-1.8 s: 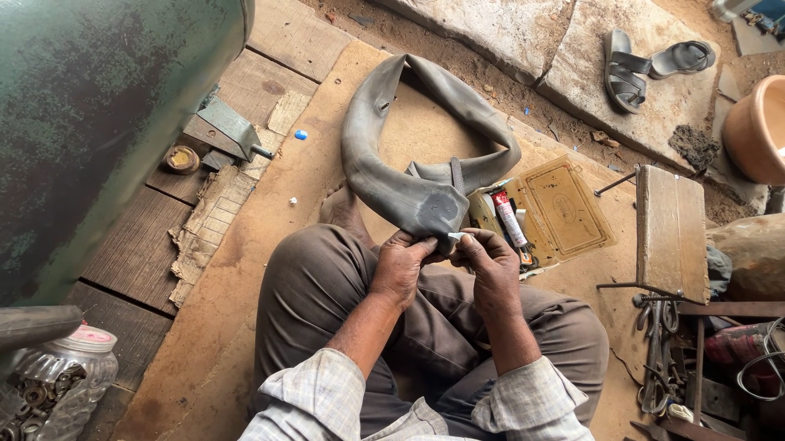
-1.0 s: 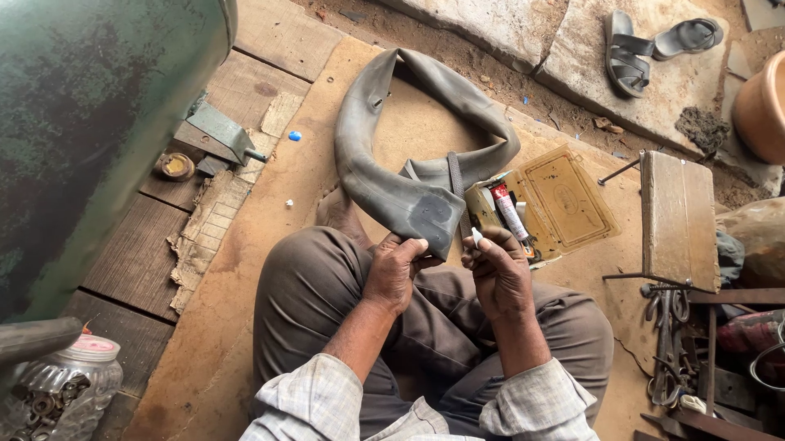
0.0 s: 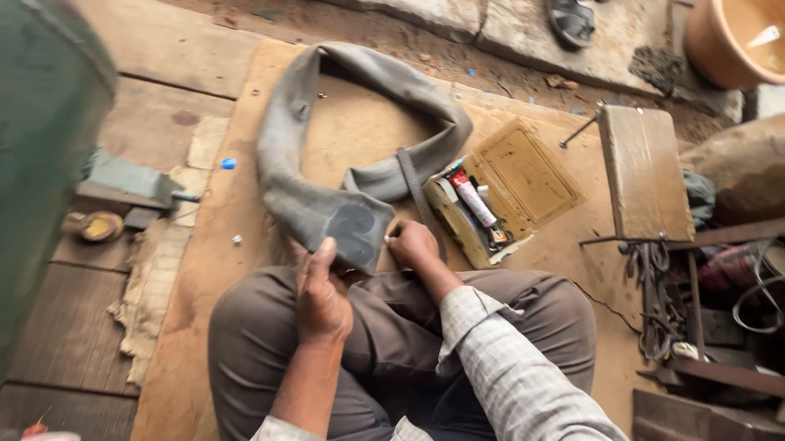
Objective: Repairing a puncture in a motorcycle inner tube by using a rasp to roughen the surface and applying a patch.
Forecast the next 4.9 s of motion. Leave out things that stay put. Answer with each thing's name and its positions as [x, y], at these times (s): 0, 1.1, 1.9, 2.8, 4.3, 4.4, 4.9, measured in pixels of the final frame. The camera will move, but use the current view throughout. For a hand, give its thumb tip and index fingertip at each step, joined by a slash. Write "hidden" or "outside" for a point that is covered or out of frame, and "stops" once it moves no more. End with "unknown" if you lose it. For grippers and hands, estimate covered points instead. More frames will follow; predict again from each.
grey rubber inner tube: [294, 200] [292, 202] [284, 217] stops
thin bent metal pick: hidden [516, 207] hidden [407, 259] stops
left hand: [327, 244]/[316, 210] [348, 257]/[353, 240] [346, 264]/[349, 246] [342, 266]/[349, 250] stops
right hand: [386, 240]/[393, 236] [520, 211]/[528, 213] [433, 280]/[434, 276] [384, 263]/[383, 254] stops

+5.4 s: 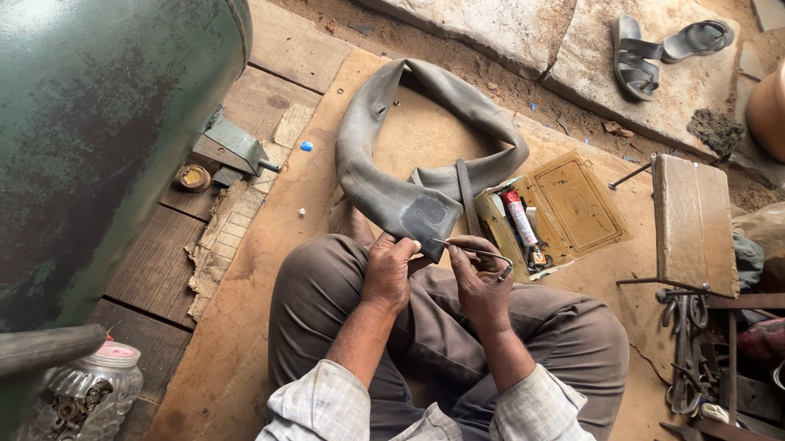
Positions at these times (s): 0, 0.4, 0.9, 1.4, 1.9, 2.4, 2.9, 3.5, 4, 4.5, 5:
thin bent metal pick: [476, 250] [476, 250] [474, 250] [476, 250] [481, 250] [473, 250] [470, 249] [475, 249] [471, 250] [468, 251] [493, 245]
right hand: [451, 249]/[451, 242] [452, 249]/[450, 242] [452, 248]/[452, 241] [451, 249]/[451, 241] [459, 247]/[459, 240] [452, 248]/[451, 241] [452, 249]/[451, 241] [453, 249]/[453, 242] [451, 249]/[451, 242] [452, 249]/[451, 242] [479, 219]/[479, 209]

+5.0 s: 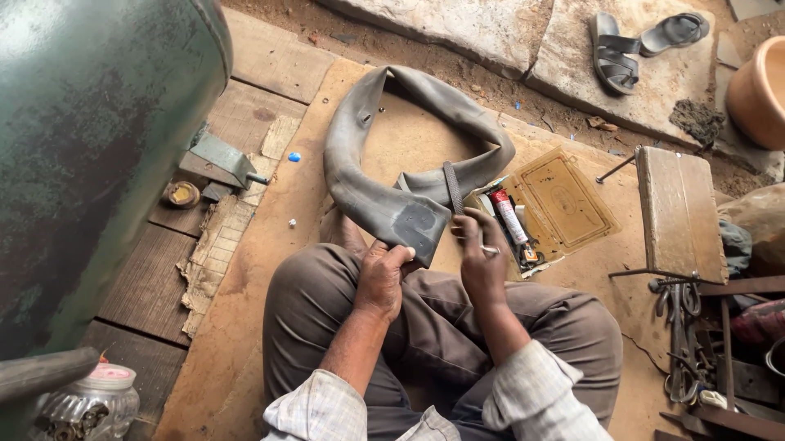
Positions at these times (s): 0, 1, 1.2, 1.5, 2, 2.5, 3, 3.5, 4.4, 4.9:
thin bent metal pick: [480, 246] [473, 229] [472, 230] [470, 230] [468, 229] [498, 247] [472, 265] stops
left hand: [408, 248]/[413, 236] [420, 256]/[422, 239] [422, 256]/[422, 239] [423, 256]/[421, 242] [422, 257]/[423, 241] [413, 252]/[418, 236] [411, 256]/[415, 244] [413, 256]/[416, 247] [413, 247]/[418, 238] [413, 248]/[418, 239]
right hand: [465, 221]/[464, 212] [447, 214]/[443, 215] [446, 215]/[443, 215] [445, 214]/[442, 215] [444, 215]/[441, 216] [498, 232]/[476, 223] [468, 264]/[460, 255] [465, 267]/[457, 258] stops

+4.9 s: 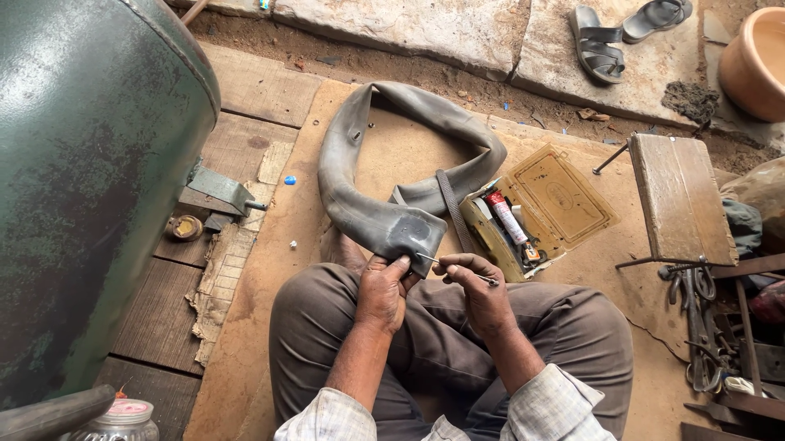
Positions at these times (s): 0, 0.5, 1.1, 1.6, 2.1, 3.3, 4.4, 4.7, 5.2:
thin bent metal pick: [459, 268] [461, 267] [541, 227] [539, 224] stops
left hand: [405, 256]/[409, 246] [405, 256]/[410, 246] [392, 255]/[401, 246] [371, 243]/[389, 236] [378, 243]/[397, 233] [398, 253]/[398, 236] [396, 244]/[397, 233] [390, 238]/[386, 225] [392, 234]/[393, 222]
right hand: [453, 269]/[445, 260] [456, 268]/[448, 259] [528, 238]/[530, 216] [517, 231]/[517, 207] [430, 240]/[434, 240] [426, 249]/[436, 242] [457, 235]/[455, 228] [481, 234]/[479, 226] [439, 249]/[433, 233]

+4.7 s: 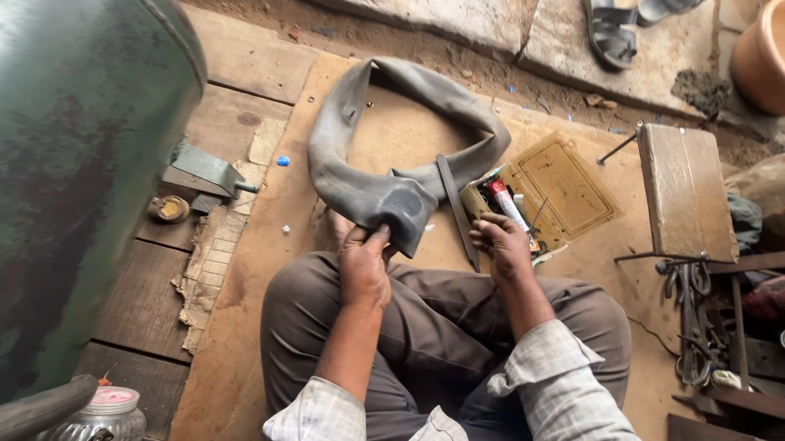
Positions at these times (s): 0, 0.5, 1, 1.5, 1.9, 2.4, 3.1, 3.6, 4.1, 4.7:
small white glue tube: [438, 231] [432, 233] [445, 234] [441, 211] [426, 212] [427, 211] [423, 212] stops
left hand: [387, 226]/[383, 213] [389, 222]/[391, 210] [385, 223]/[386, 211] [390, 231]/[394, 216] [390, 229]/[391, 220] [377, 234]/[390, 226] [389, 222]/[399, 221] stops
right hand: [480, 225]/[478, 216] [438, 239]/[432, 222] [448, 237]/[443, 231] [453, 216]/[444, 205] [433, 215]/[428, 207] [436, 212]/[430, 208] [431, 215]/[427, 212] [424, 216]/[422, 214] stops

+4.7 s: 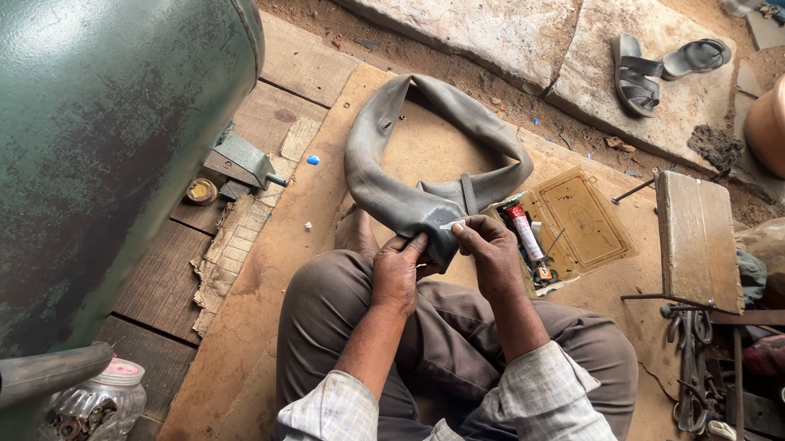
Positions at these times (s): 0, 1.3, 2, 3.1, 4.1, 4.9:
small white glue tube: [453, 225] [449, 225] [449, 227] [499, 227] [467, 254] [467, 254]
right hand: [458, 228]/[455, 226] [451, 227]/[452, 227] [452, 229]/[452, 227] [504, 227]/[499, 228] [547, 235]/[557, 240] [558, 244]/[556, 235]

